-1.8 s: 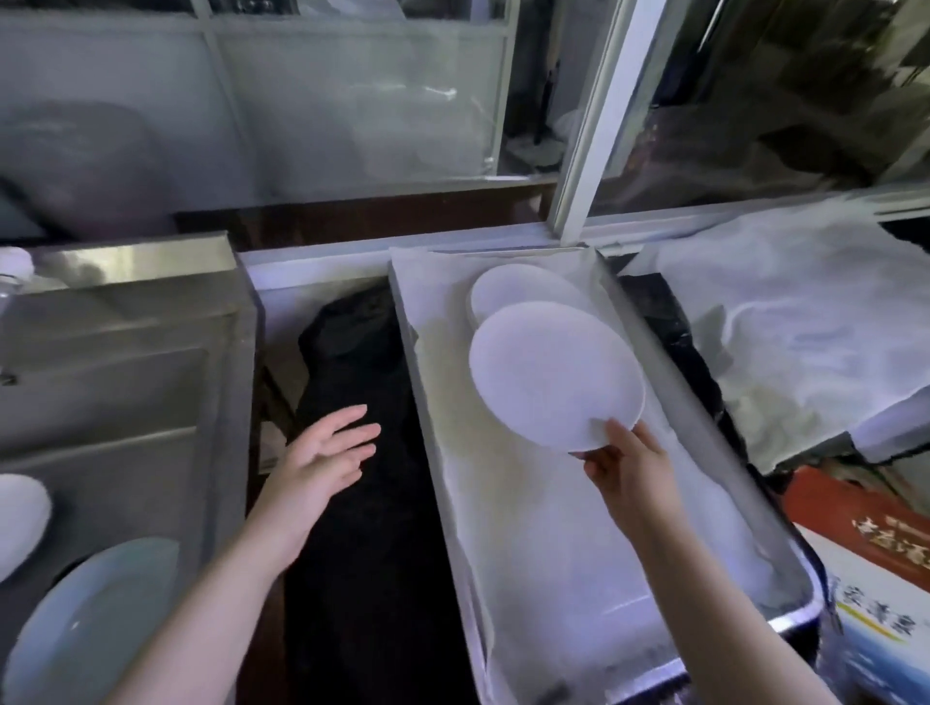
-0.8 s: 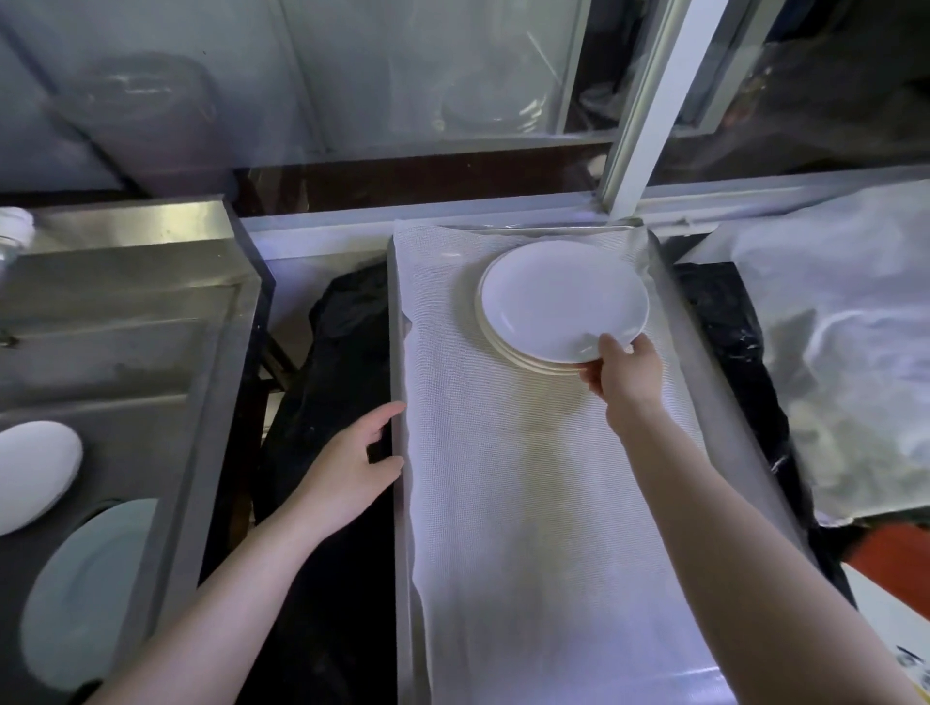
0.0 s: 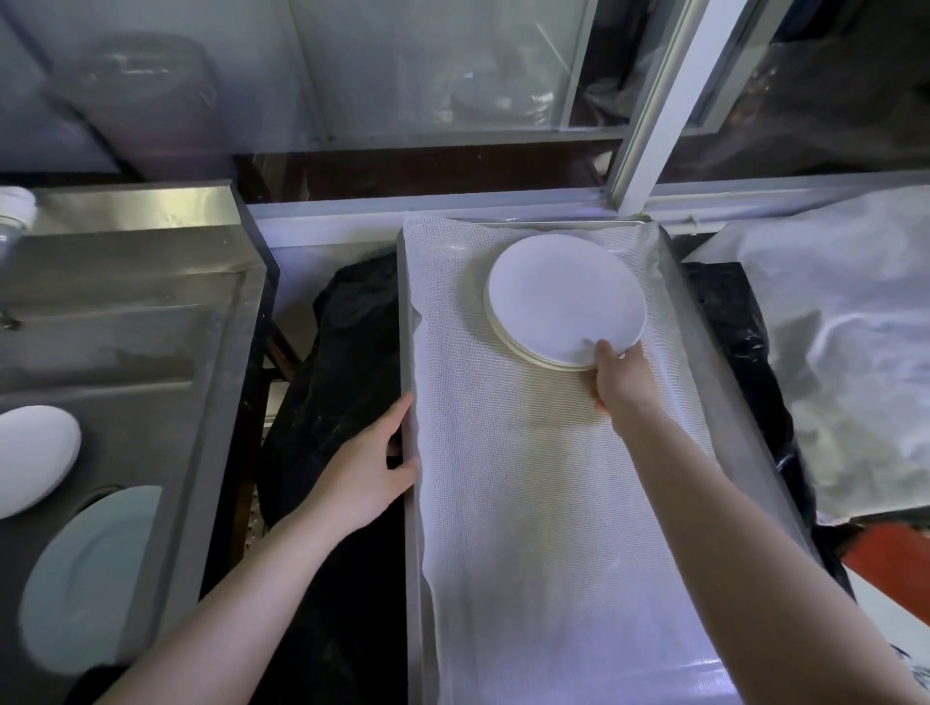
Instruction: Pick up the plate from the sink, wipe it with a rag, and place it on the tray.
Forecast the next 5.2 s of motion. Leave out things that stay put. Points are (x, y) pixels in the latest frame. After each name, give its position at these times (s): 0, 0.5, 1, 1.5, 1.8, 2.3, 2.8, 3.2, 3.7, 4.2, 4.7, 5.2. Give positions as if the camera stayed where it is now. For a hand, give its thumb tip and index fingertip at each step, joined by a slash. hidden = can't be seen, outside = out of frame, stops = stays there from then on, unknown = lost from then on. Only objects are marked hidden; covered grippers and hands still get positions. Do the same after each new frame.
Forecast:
white plate: (565, 299) (560, 303) (558, 305) (554, 307) (541, 305) stops
white plate: (25, 459) (25, 459) (25, 459) (25, 459) (25, 459) (25, 459) (25, 459) (25, 459) (25, 459) (41, 459) outside outside
left hand: (423, 457)/(409, 384) (415, 464)/(390, 386) (413, 467)/(390, 390) (408, 464)/(392, 398) (373, 460)/(366, 406) (41, 593)/(66, 532) outside outside outside outside outside outside
right hand: (603, 342)/(612, 336) (593, 347)/(602, 337) (583, 353)/(596, 344) (579, 367)/(567, 383) (511, 413)/(503, 417) (173, 543)/(175, 527) outside outside (8, 496)/(30, 505) (38, 499)/(70, 492) outside/(22, 513) outside

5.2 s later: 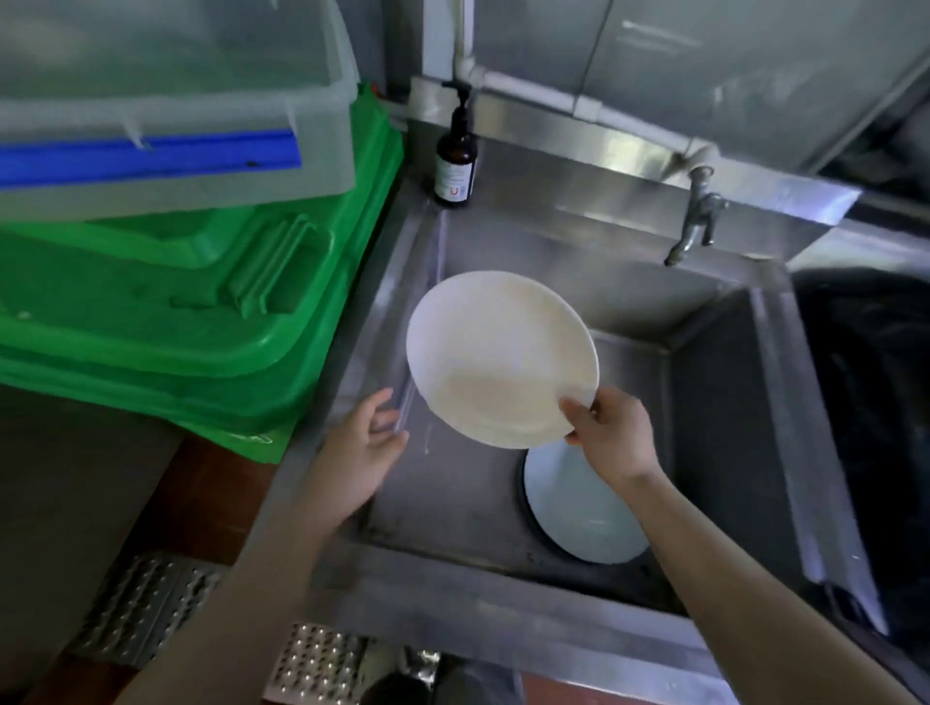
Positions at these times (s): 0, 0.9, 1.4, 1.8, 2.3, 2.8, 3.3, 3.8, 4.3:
white plate: (501, 359) (513, 445) (565, 451) (768, 455) (838, 485) (730, 467) (724, 401) hidden hidden
dark gray rag with yellow patch: (850, 618) (850, 618) (850, 618) (850, 618) (850, 618) (828, 625) outside hidden hidden
left hand: (405, 430)/(390, 388) (387, 431)/(401, 383) (432, 437)/(486, 409) (674, 502)/(682, 464) (816, 579)/(796, 518) (730, 576)/(734, 520) (715, 528)/(722, 461) unknown
right hand: (565, 400)/(567, 413) (657, 458)/(670, 423) (722, 490)/(733, 452) (894, 531)/(895, 540) outside (843, 664)/(821, 591) outside unknown

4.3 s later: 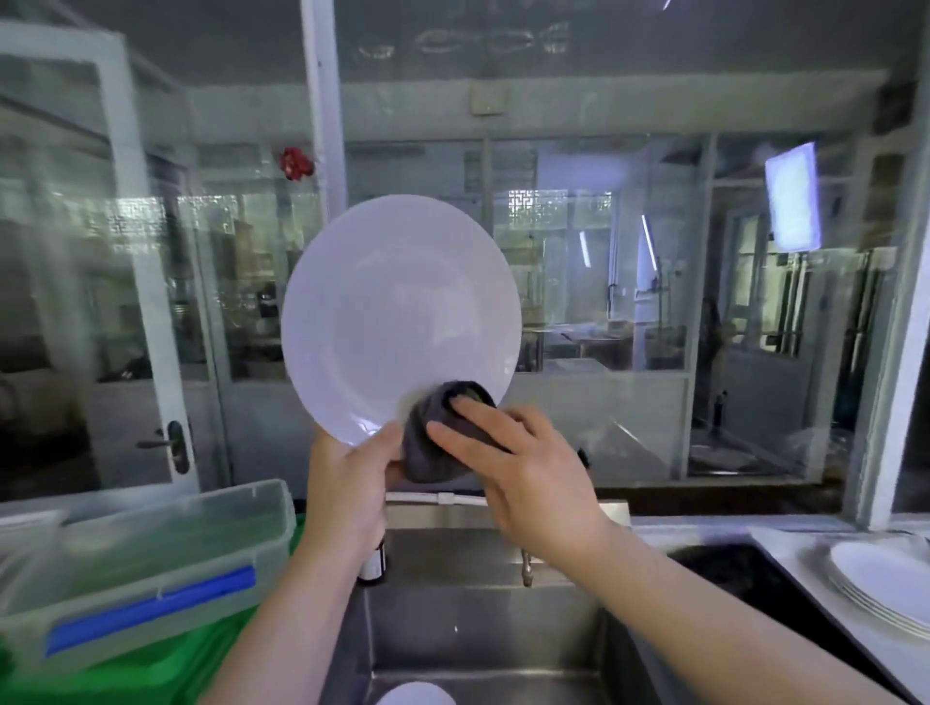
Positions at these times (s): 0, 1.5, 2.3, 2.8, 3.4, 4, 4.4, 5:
white plate: (401, 320) (457, 439) (412, 422) (404, 414) (426, 461) (406, 402) (463, 434) (552, 470)
dark gray rag with yellow patch: (443, 429) (465, 343) (490, 394) (545, 459) (558, 479) (431, 489) (513, 470) (610, 526)
left hand: (407, 417)/(400, 371) (437, 514)/(436, 469) (400, 513)/(388, 460) (400, 508)/(386, 453) (348, 472)/(354, 462) (371, 459)/(378, 432) (428, 488)/(444, 482) (502, 518)/(525, 470)
right hand: (490, 458)/(436, 423) (482, 360)/(457, 313) (513, 421)/(481, 380) (535, 430)/(538, 412) (518, 438)/(516, 422) (453, 519)/(425, 462) (517, 447)/(506, 412) (590, 451)/(574, 449)

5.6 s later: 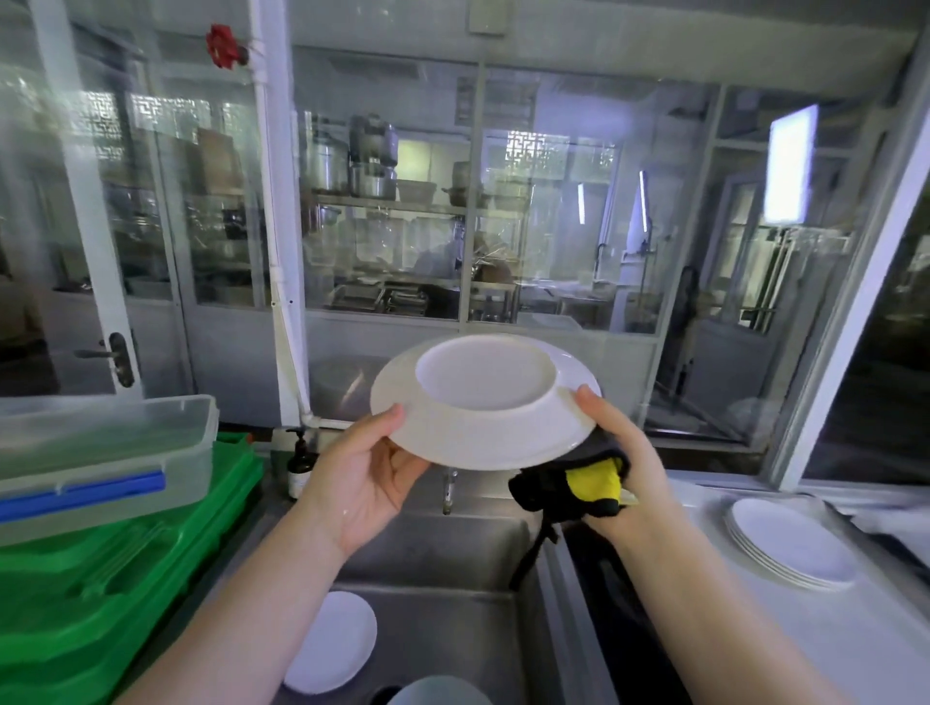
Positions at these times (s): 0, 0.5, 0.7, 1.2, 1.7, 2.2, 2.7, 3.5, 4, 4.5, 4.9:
white plate: (485, 398) (519, 401) (521, 392) (527, 419) (525, 420) (552, 434) (509, 405) (545, 440) (488, 466) (486, 440) (503, 510)
dark gray rag with yellow patch: (574, 480) (608, 418) (546, 450) (558, 437) (551, 422) (582, 363) (596, 460) (685, 560) (632, 484) (517, 531) (591, 525)
left hand: (405, 408)/(426, 395) (489, 443)/(507, 429) (508, 435)/(526, 414) (508, 467)/(520, 467) (508, 475)/(513, 467) (533, 487)/(515, 487) (482, 451)/(490, 440) (439, 478)/(466, 459) (415, 472)/(425, 454) (459, 484)/(472, 465) (474, 523)/(483, 511)
right hand: (569, 393)/(523, 410) (595, 444)/(612, 380) (557, 496)/(555, 426) (583, 468)/(549, 421) (575, 454)/(544, 403) (587, 337)/(555, 287) (590, 460)/(591, 402) (642, 443)/(603, 428) (621, 439)/(614, 426) (518, 566)/(509, 499) (588, 546)/(580, 500)

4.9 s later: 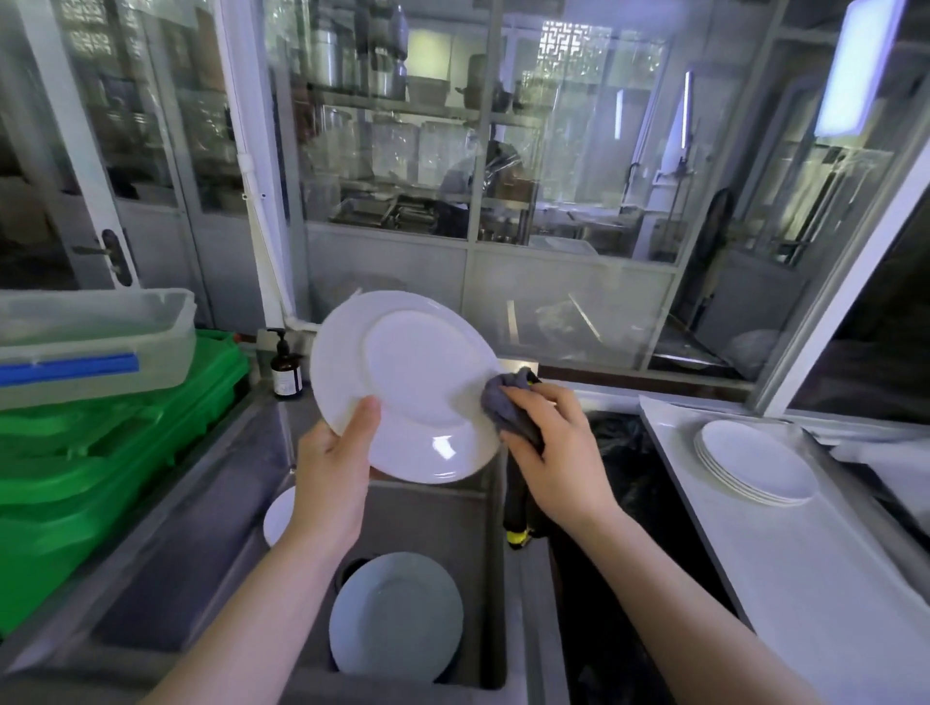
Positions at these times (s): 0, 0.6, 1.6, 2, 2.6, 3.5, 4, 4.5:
white plate: (408, 385) (394, 514) (511, 508) (645, 519) (782, 509) (756, 464) (742, 468) (733, 453)
dark gray rag with yellow patch: (513, 414) (508, 690) outside stops
left hand: (376, 395)/(386, 384) (370, 523)/(379, 511) (415, 455)/(436, 452) (474, 470)/(490, 465) (641, 488)/(654, 477) (700, 525)/(676, 481) (702, 542)/(677, 487) (675, 528)/(656, 489)
right hand: (506, 432)/(504, 389) (522, 704)/(497, 655) (545, 543)/(541, 525) (676, 561)/(672, 553) (831, 536)/(837, 527) (797, 477)/(810, 486) (783, 485)/(814, 499) (776, 502)/(795, 483)

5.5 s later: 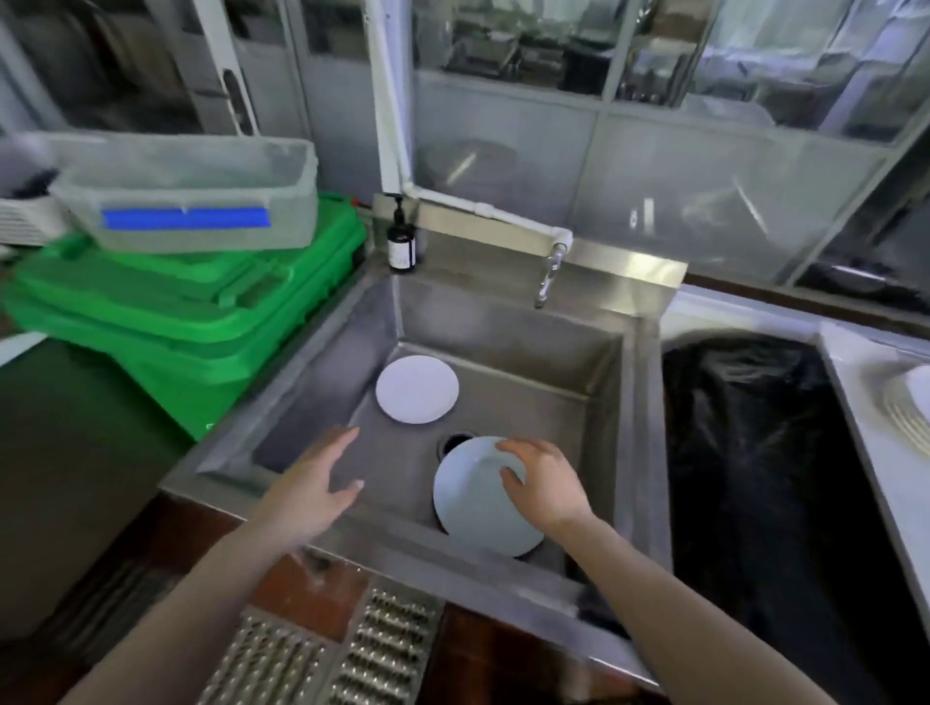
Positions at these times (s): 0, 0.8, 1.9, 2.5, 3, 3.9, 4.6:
white plate: (417, 388) (417, 388) (417, 391) (410, 372) (373, 295) (355, 283) (529, 323)
left hand: (361, 481)/(355, 426) (315, 418)/(310, 386) (320, 410)/(323, 379) (323, 407)/(329, 378) (313, 320)/(300, 289) (234, 263)/(265, 234) (431, 301)/(428, 331)
right hand: (505, 467)/(497, 442) (431, 429)/(428, 431) (424, 419)/(431, 424) (434, 402)/(435, 401) (421, 322)/(418, 327) (444, 291)/(424, 251) (605, 371)/(604, 384)

